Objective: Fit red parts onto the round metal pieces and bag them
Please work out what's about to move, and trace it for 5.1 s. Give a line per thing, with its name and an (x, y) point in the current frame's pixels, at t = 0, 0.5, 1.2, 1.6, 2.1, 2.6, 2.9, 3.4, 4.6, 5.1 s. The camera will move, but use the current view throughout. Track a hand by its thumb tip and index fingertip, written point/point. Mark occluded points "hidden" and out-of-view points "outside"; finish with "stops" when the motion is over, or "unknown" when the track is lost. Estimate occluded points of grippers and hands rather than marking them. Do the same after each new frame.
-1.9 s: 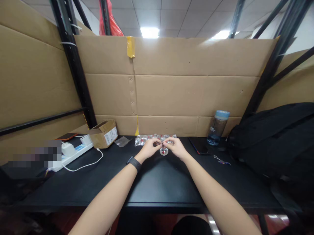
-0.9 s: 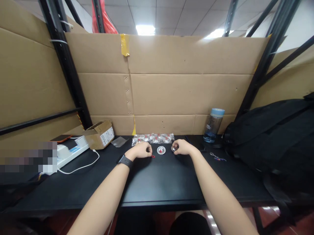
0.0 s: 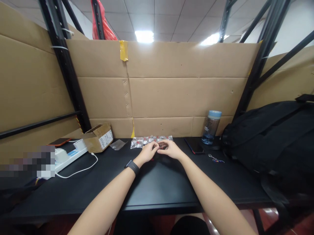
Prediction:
round metal piece: (162, 146) (174, 147) (174, 152) stops
clear plastic bag: (137, 143) (137, 143) (138, 143) (141, 148) (160, 153) (160, 136) (158, 135) (156, 137) (159, 137) (157, 145)
small red part: (160, 146) (150, 157) stops
left hand: (158, 147)/(159, 148) (149, 155)/(149, 156) (140, 148)/(141, 143) (140, 142)/(140, 142) (160, 144)/(158, 143) (154, 139)/(149, 137) (149, 136)/(146, 135) (156, 140)/(157, 136) (156, 142)/(156, 136) (154, 142)/(155, 138)
right hand: (158, 152)/(157, 145) (173, 153)/(172, 145) (173, 153)/(172, 149) (164, 148)/(163, 145) (159, 143)/(158, 143) (168, 134)/(170, 136) (167, 136)/(170, 137) (163, 139)/(166, 140) (163, 143)/(166, 134) (161, 143)/(162, 140)

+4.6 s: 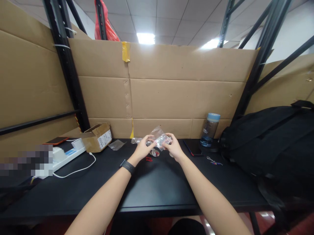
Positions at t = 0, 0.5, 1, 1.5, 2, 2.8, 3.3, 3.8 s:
clear plastic bag: (159, 138) (156, 146) (157, 138) (136, 129) (121, 145) (116, 145) stops
round metal piece: hidden hidden hidden (156, 152) (155, 153) (159, 144) (160, 145) (171, 147)
small red part: hidden hidden hidden hidden hidden hidden (156, 145) (149, 154)
left hand: (156, 143)/(155, 137) (153, 143)/(155, 139) (160, 144)/(159, 138) (135, 132)/(136, 132) (123, 138)/(118, 143) (156, 147)/(157, 146) (154, 147)/(154, 148) (152, 155)/(149, 155)
right hand: (162, 144)/(165, 135) (160, 144)/(161, 141) (161, 142)/(163, 142) (159, 148)/(157, 145) (158, 155)/(156, 150) (156, 148)/(158, 141) (156, 152)/(157, 144) (172, 153)/(169, 146)

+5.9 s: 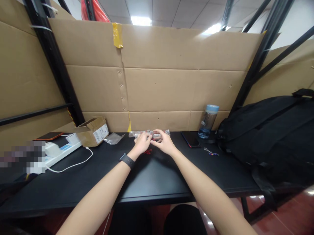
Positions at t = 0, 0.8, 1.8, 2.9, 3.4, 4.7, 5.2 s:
round metal piece: (156, 137) (159, 138) (171, 144) hidden hidden (170, 147) (170, 147)
clear plastic bag: hidden hidden (139, 135) (138, 135) (137, 135) (159, 138) (158, 132)
left hand: (150, 136)/(151, 137) (151, 137)/(150, 141) (142, 142)/(144, 137) (140, 139)/(138, 140) (139, 139)/(138, 140) (156, 145)/(156, 135) (156, 136)/(154, 131)
right hand: (152, 142)/(153, 132) (157, 145)/(155, 137) (170, 149)/(168, 143) (165, 147)/(163, 142) (164, 148)/(162, 143) (163, 133)/(162, 134) (164, 129)/(167, 130)

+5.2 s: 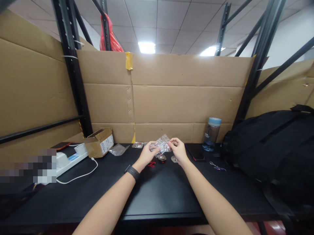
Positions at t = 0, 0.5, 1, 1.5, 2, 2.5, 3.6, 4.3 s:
clear plastic bag: (162, 144) (160, 150) (159, 152) (157, 152) (159, 144) (132, 136) (119, 150) (119, 150)
round metal piece: (162, 157) (162, 157) (162, 157) (162, 157) (162, 157) (162, 157) (163, 156) (163, 148)
left hand: (160, 148)/(158, 143) (157, 148)/(152, 137) (158, 152)/(157, 142) (153, 145)/(154, 145) (163, 156)/(166, 147) (133, 137)/(134, 137) (154, 147)/(154, 151) (159, 151)/(159, 150)
right hand: (168, 141)/(170, 142) (162, 149)/(164, 149) (162, 148)/(163, 147) (162, 150)/(162, 149) (164, 147)/(166, 146) (163, 146)/(164, 145) (161, 163)/(161, 157) (159, 149)/(160, 146)

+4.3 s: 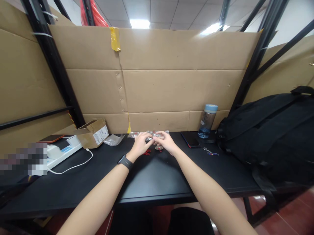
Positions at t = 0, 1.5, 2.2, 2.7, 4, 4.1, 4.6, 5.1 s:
round metal piece: (158, 136) (170, 147) (170, 147) hidden hidden hidden hidden hidden
round metal piece: (159, 148) (154, 143) (169, 142) (169, 145) stops
clear plastic bag: hidden hidden (159, 136) (159, 136) (161, 138) (162, 136) (155, 129) (154, 139)
small red part: hidden (152, 144) (147, 149) (148, 150) hidden hidden hidden hidden
left hand: (154, 140)/(154, 139) (155, 145)/(158, 143) (147, 147)/(147, 146) (149, 143)/(150, 143) (153, 143)/(155, 144) (154, 144)/(155, 145) (153, 136)/(148, 130) (152, 139)/(154, 138)
right hand: (154, 137)/(155, 135) (157, 143)/(156, 141) (169, 140)/(169, 139) (166, 141)/(163, 138) (166, 132)/(163, 133) (167, 131)/(165, 132) (162, 132)/(164, 131) (157, 137)/(157, 134)

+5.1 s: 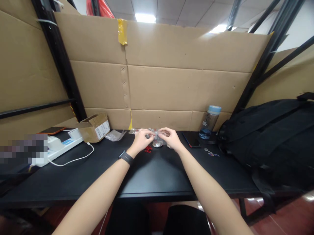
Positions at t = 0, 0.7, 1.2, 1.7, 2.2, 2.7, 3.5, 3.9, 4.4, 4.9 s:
clear plastic bag: (156, 137) (158, 134) (157, 131) (155, 132) (119, 126) (120, 135) (115, 135) stops
round metal piece: (158, 144) (158, 144) (158, 144) (158, 144) (158, 143) (159, 142) (162, 137) (159, 138) (159, 137) (171, 141)
small red part: hidden hidden hidden hidden hidden (156, 141) (161, 138) (156, 137) (154, 136) (147, 145)
left hand: (154, 136)/(155, 136) (150, 134)/(152, 132) (156, 138)/(158, 131) (155, 137)/(159, 133) (116, 126)/(120, 124) (117, 137)/(119, 137) (155, 138)/(157, 137) (157, 137)/(158, 138) (153, 135)/(153, 138) (148, 142)/(149, 144)
right hand: (159, 135)/(159, 132) (161, 133)/(164, 133) (158, 133)/(161, 132) (155, 136)/(158, 134) (158, 150)/(155, 142) (158, 148)/(155, 141) (162, 143)/(158, 132) (157, 143)/(154, 131) (157, 144)/(155, 131) (171, 145)/(169, 140)

